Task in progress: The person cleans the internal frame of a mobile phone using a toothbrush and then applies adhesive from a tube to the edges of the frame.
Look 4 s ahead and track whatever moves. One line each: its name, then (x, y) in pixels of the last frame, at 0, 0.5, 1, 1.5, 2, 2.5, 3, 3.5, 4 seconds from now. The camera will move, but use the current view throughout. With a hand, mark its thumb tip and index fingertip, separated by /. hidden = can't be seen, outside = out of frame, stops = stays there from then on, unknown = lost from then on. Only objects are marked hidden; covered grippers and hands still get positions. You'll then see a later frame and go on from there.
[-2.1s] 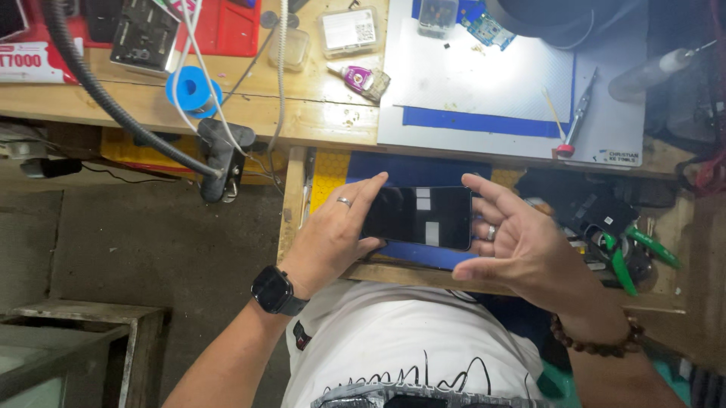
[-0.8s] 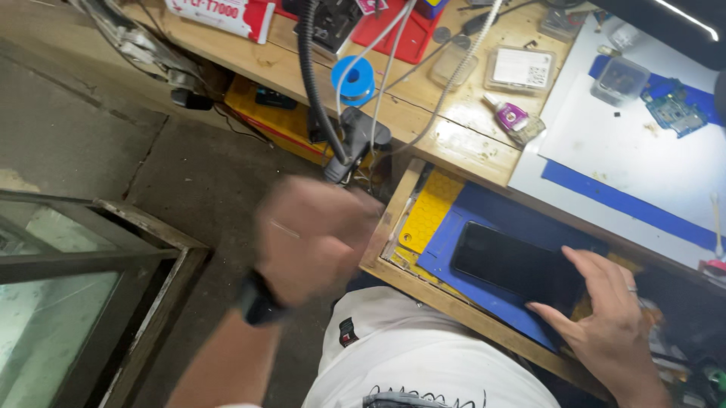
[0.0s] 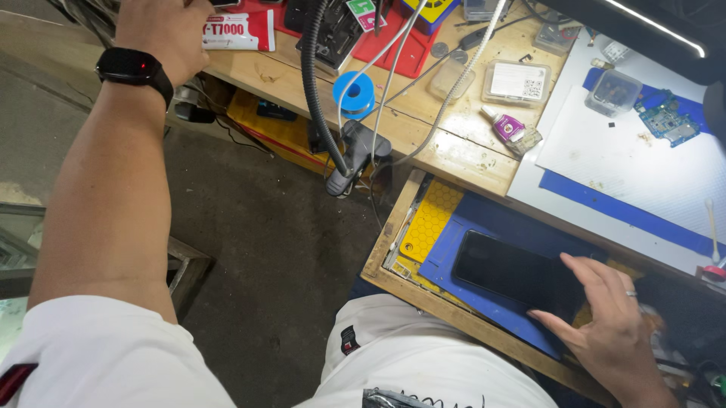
white and red adhesive tube: (227, 31) (233, 120) (242, 253) (644, 209) (656, 209) (647, 206) stops
phone body with metal inner frame: (517, 275) (525, 278) (531, 288) (536, 292) (535, 289) (543, 295) (549, 306) (557, 298) (544, 294)
black phone screen: (515, 273) (524, 275) (531, 287) (538, 291) (537, 288) (547, 295) (543, 294) (507, 282) (495, 284)
right hand: (534, 318)/(568, 258) (540, 318)/(577, 263) (543, 332)/(582, 274) (548, 333)/(589, 276) (551, 334)/(588, 276) (548, 335)/(588, 277) (548, 341)/(608, 275) (542, 327)/(580, 269) (535, 322)/(573, 269)

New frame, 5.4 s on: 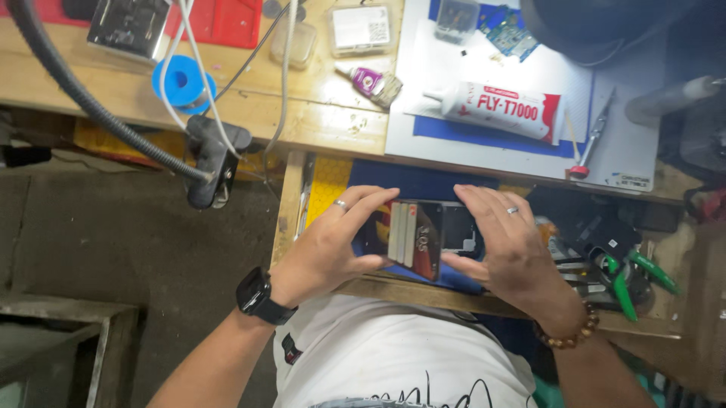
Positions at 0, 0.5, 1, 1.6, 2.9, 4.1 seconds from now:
white and red adhesive tube: (499, 111) (526, 115) (536, 203) (561, 250) (560, 252) (555, 247)
phone body with metal inner frame: (451, 229) (422, 225) stops
black phone screen: (406, 236) (380, 234) (371, 231) (367, 228) (361, 232) (367, 232)
small white tube cap: (432, 95) hidden hidden hidden (601, 201) (614, 155)
right hand: (448, 257)/(462, 191) (453, 111)/(462, 72) (529, 205)/(546, 184) (614, 198)/(593, 200) (616, 197)/(606, 187) (610, 157)/(617, 165)

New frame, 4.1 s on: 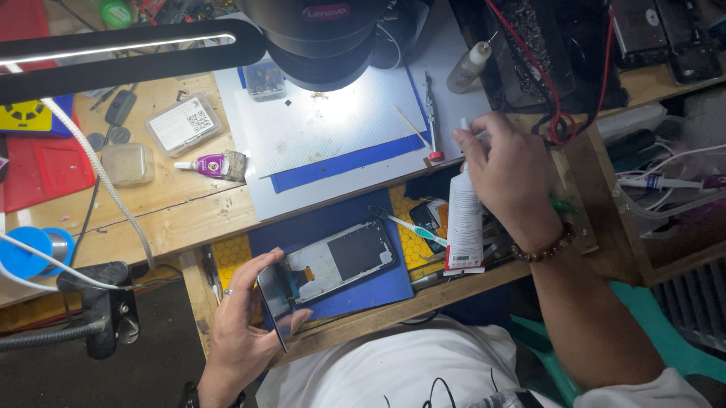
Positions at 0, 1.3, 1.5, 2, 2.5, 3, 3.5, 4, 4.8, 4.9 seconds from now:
white and red adhesive tube: (465, 221) (510, 215) (490, 257) (431, 263) (421, 264) (380, 260) (350, 259) (343, 260) (337, 268) (338, 267)
black phone screen: (276, 303) (271, 305) (271, 305) (275, 300) (280, 307) (284, 314) (291, 316) stops
small white tube cap: (464, 125) (446, 128) stops
left hand: (310, 317)/(276, 254) (309, 316)/(274, 256) (310, 317)/(275, 256) (303, 313)/(264, 251) (305, 322)/(264, 258) (304, 327)/(261, 262) (305, 330)/(268, 266) stops
right hand: (457, 130)/(470, 132) (515, 231)/(508, 189) (505, 298)/(482, 230) (445, 292)/(430, 249) (455, 260)/(439, 245) (406, 261)/(400, 239) (370, 268)/(366, 248) (365, 268)/(360, 247) (355, 279)/(356, 254) (355, 279)/(355, 253)

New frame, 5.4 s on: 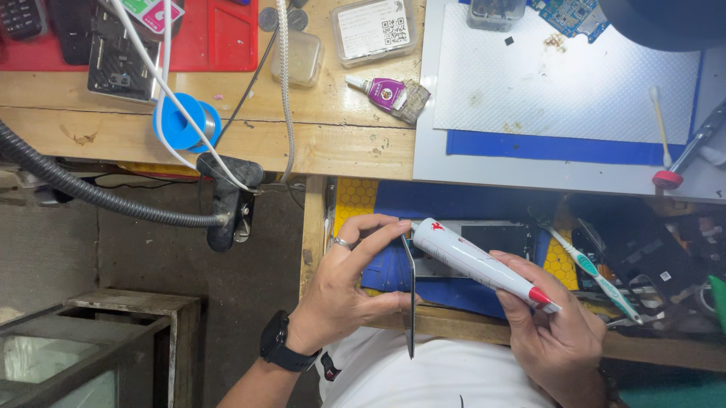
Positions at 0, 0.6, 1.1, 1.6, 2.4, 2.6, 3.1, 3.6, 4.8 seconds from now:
white and red adhesive tube: (482, 263) (489, 265) (496, 266) (509, 269) (531, 270) (538, 271) (546, 272) (560, 274) (611, 275)
black phone screen: (411, 292) (409, 292) (405, 292) (405, 292) (398, 290) (396, 289) (392, 289) (390, 288) (388, 280)
right hand: (500, 288)/(514, 260) (507, 290)/(521, 264) (515, 292)/(526, 265) (528, 292)/(542, 266) (549, 293)/(565, 268) (556, 295)/(572, 269) (564, 297)/(582, 272) (578, 300)/(597, 278) (656, 304)/(644, 278)

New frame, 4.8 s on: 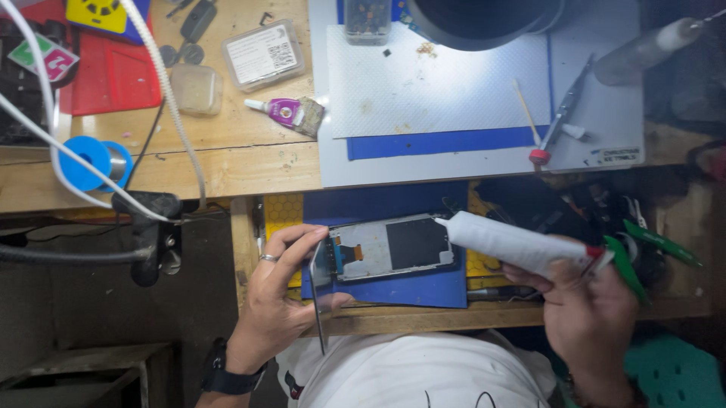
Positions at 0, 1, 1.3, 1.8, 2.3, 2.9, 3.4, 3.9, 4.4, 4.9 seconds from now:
white and red adhesive tube: (522, 246) (630, 268) (633, 265) (620, 258) stops
black phone screen: (320, 290) (318, 276) (325, 282) (325, 282) (324, 285) (323, 278) (329, 273) (330, 272) (326, 276) (323, 278)
black gooseneck LED lamp: hidden hidden hidden hidden hidden outside outside (247, 55) (305, 61) (312, 41)
left hand: (351, 304)/(326, 232) (354, 297)/(330, 224) stops
right hand: (562, 264)/(552, 244) (623, 212)/(637, 218) (623, 216)/(667, 197) (549, 273)/(586, 218) (432, 279)/(436, 202) (407, 270)/(414, 199) outside (354, 86)/(244, 21) (415, 129)/(394, 75) (450, 170)/(441, 124)

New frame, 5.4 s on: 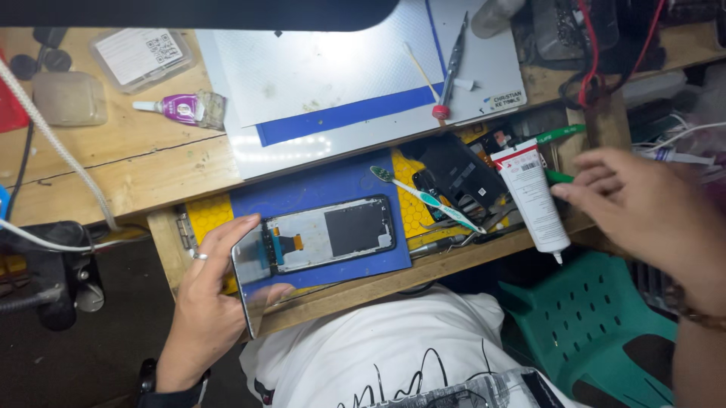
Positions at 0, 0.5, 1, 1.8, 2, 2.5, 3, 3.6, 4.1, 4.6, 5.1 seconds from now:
white and red adhesive tube: (533, 198) (544, 194) (501, 180) (460, 208) (453, 209) (446, 209) (443, 209) (446, 213) (448, 212) (452, 212) (458, 212)
black phone screen: (251, 275) (262, 274) (263, 278) (264, 284) stops
right hand: (557, 191)/(577, 162) (548, 209)/(550, 181) (523, 179)/(503, 158) (467, 207)/(459, 183) (457, 208)/(452, 182) (446, 211)/(445, 185) (445, 211)/(445, 185) (447, 214)/(449, 186) (448, 214)/(451, 186) (451, 215)/(453, 187) (457, 214)/(459, 188)

